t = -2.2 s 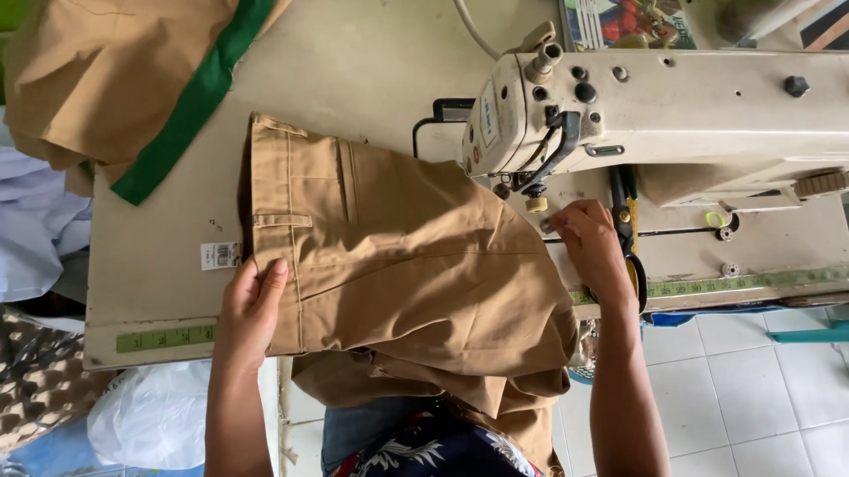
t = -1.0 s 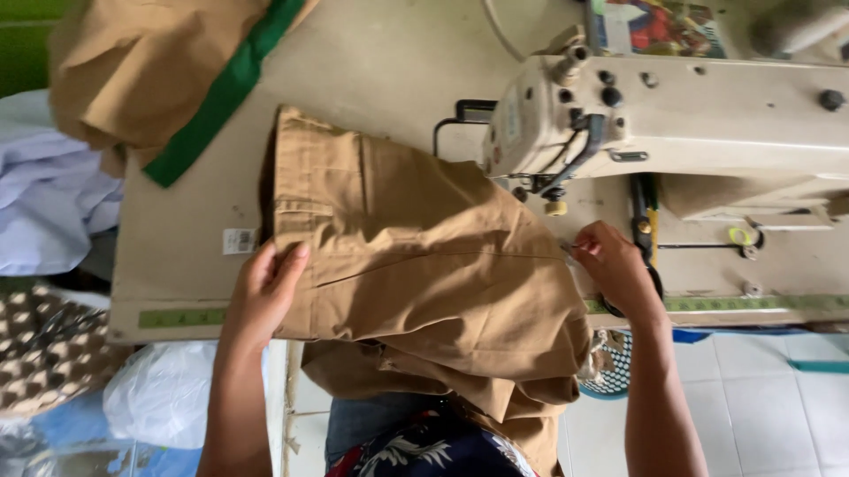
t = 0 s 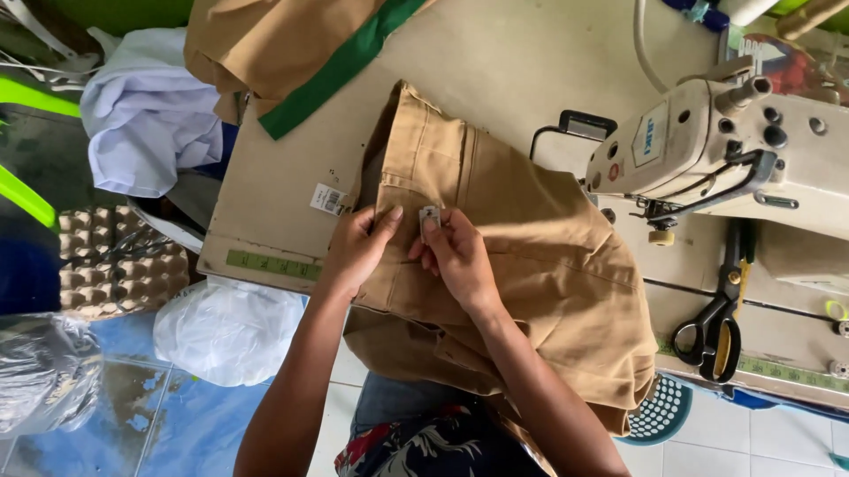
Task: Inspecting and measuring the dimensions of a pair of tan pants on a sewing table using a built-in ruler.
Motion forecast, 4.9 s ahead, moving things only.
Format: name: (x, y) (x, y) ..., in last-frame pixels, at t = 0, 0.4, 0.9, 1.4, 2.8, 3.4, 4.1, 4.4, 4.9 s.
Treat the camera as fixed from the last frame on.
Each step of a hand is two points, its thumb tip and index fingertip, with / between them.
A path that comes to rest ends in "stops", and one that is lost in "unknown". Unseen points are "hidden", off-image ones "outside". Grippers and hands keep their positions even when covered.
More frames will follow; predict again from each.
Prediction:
small metal razor blade: (430, 217) (424, 209) (423, 208) (422, 207) (431, 209) (425, 214) (419, 254) (447, 233) (501, 259)
left hand: (399, 214)/(390, 240) (405, 202)/(400, 223) (406, 202)/(397, 224) (415, 200)/(395, 233) (413, 253)/(431, 197) (415, 256)/(428, 195) (416, 269)/(428, 200) (403, 232)/(406, 174) (378, 244)/(362, 172)
right hand: (426, 223)/(420, 227) (425, 212)/(418, 223) (423, 209)/(415, 222) (421, 211)/(417, 226) (423, 215)/(426, 228) (420, 226)/(421, 241) (417, 263)/(417, 272) (452, 246)/(448, 252) (502, 264)/(501, 273)

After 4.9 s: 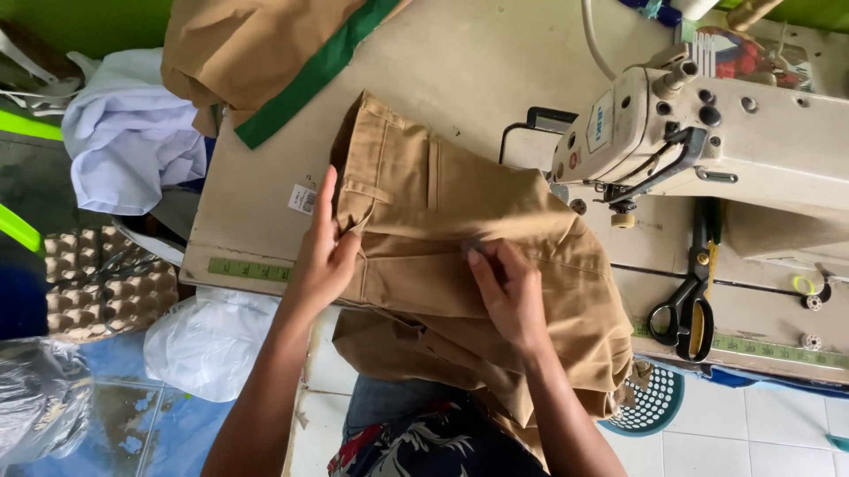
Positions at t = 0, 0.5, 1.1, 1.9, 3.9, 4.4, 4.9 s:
tan pants: (480, 274) (482, 289) (487, 299) (492, 295) (481, 464) outside outside
small metal razor blade: (471, 246) (465, 254) hidden hidden (584, 391) (450, 372) (388, 345)
left hand: (351, 239)/(331, 170) (380, 252)/(368, 203) (349, 222)/(331, 178) (375, 206)/(369, 186) unknown
right hand: (471, 252)/(472, 260) (465, 264)/(476, 267) (555, 294)/(565, 287) (551, 258)/(560, 255) (591, 402)/(577, 397) (450, 376)/(449, 372) (401, 356)/(396, 343)

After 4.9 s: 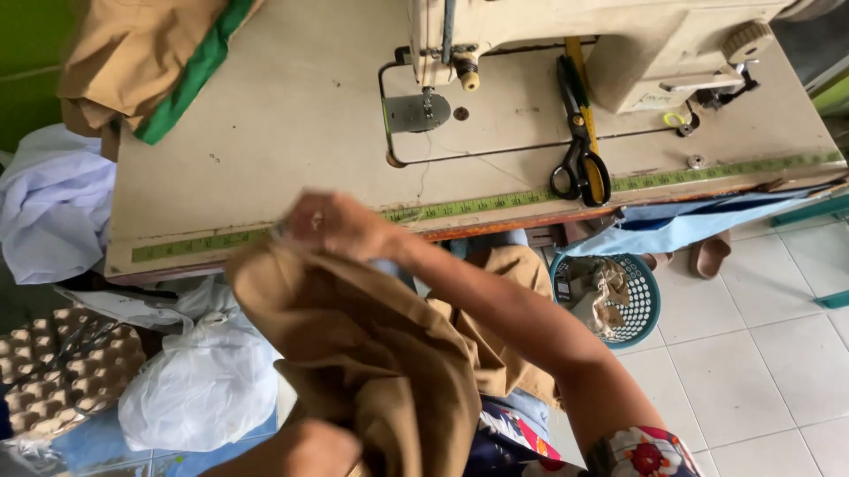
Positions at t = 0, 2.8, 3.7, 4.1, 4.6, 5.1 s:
tan pants: (391, 358) (403, 326) (431, 285) (412, 288) (426, 244) (443, 230)
small metal razor blade: (281, 233) hidden hidden (414, 202) (429, 215) (436, 213)
left hand: outside (354, 360)/(355, 329) (379, 199)/(386, 203) (384, 190)/(384, 201) (394, 199)/(394, 183) (421, 218)/(427, 179)

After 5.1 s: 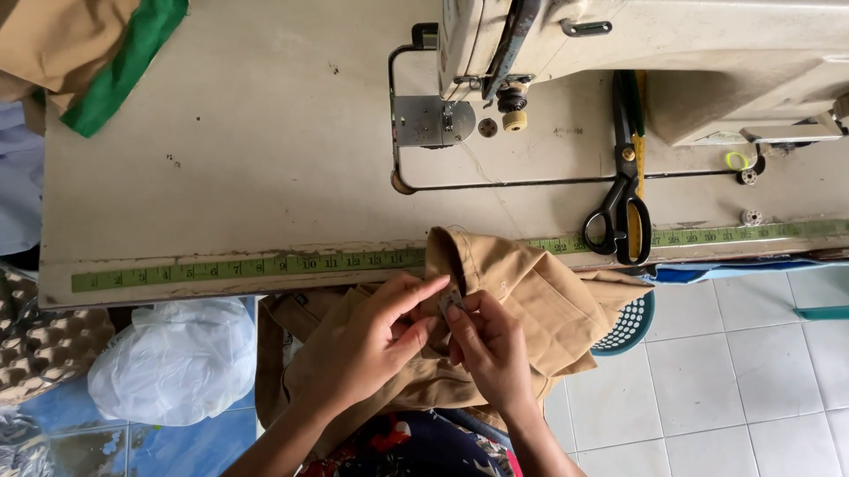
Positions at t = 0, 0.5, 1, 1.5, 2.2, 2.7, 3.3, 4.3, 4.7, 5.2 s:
tan pants: (458, 338) (449, 343) (449, 347) (450, 350) (448, 350) (451, 352) (453, 350) (452, 351) (450, 348) (444, 328)
small metal razor blade: (450, 301) (458, 305) (461, 313) (485, 311) (493, 303) (471, 320) (471, 317) (467, 327) (464, 322) (455, 314)
left hand: (432, 322)/(445, 274) (440, 338)/(452, 284) (443, 346)/(456, 287) (443, 349)/(457, 290) (438, 339)/(454, 283) (451, 348)/(463, 283) (460, 356)/(470, 289) (455, 363)/(475, 283) (449, 359)/(471, 274) (413, 296)/(424, 276)
right hand: (451, 311)/(452, 327) (457, 313)/(461, 331) (462, 322)/(468, 339) (486, 325)/(472, 324) (491, 312)/(476, 298) (471, 328)/(477, 346) (472, 322)/(479, 344) (463, 338)/(481, 355) (458, 335)/(474, 350) (425, 370)/(433, 371)

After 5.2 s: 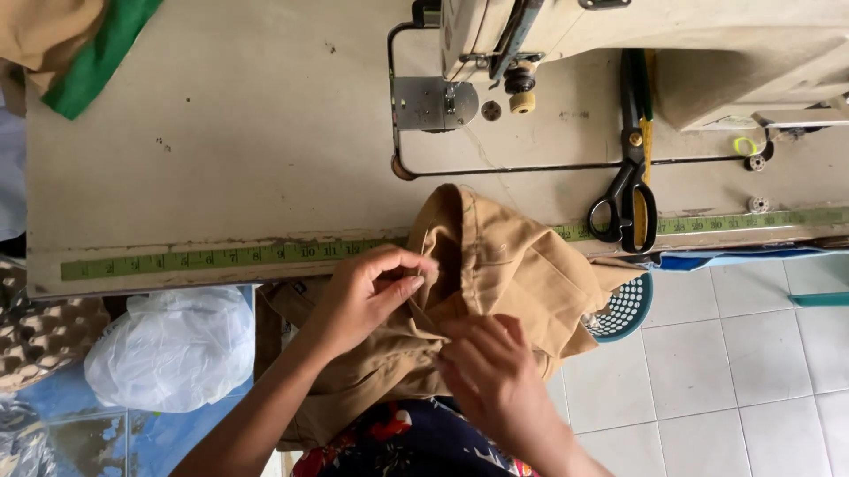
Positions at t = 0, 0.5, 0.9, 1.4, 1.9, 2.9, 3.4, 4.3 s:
tan pants: (451, 315) (447, 335) (450, 333) (452, 330) (451, 329) (449, 327) (453, 330) (467, 353)
small metal razor blade: (463, 301) (454, 293) (454, 286) (449, 289) (442, 309) (432, 306) (427, 305) hidden
left hand: (419, 283)/(431, 263) (435, 321)/(454, 268) (438, 321)/(454, 254) (437, 321)/(452, 251) (430, 313)/(441, 238) (425, 302)/(432, 227) (427, 286)/(441, 219) (398, 271)/(439, 254)
right hand: (432, 358)/(440, 359) (453, 300)/(450, 315) (447, 293)/(446, 312) (445, 300)/(447, 314) (436, 321)/(444, 334) (431, 321)/(441, 330) (425, 317)/(438, 328) (452, 316)/(439, 292)

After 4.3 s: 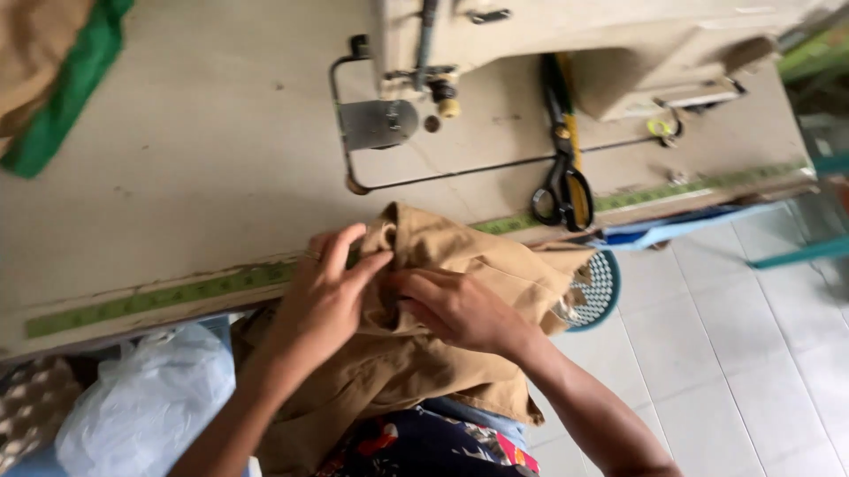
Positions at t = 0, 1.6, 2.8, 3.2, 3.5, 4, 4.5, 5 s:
tan pants: (424, 338) (422, 390) (397, 281) (388, 273) (382, 261) (382, 260) (380, 260) (377, 266)
small metal razor blade: hidden hidden (424, 174) (441, 136) (407, 149) (416, 159) stops
left hand: (352, 274)/(387, 252) (336, 165)/(308, 151) (397, 188)/(398, 180) (397, 172)/(396, 172) (394, 164)/(396, 167) (402, 172)/(401, 175) (395, 177)/(389, 174) (396, 183)/(401, 186)
right hand: (404, 304)/(390, 285) outside (419, 178)/(428, 190) (431, 147)/(437, 167) (410, 156)/(415, 170) (412, 164)/(429, 177) (411, 165)/(407, 180) (413, 162)/(424, 183)

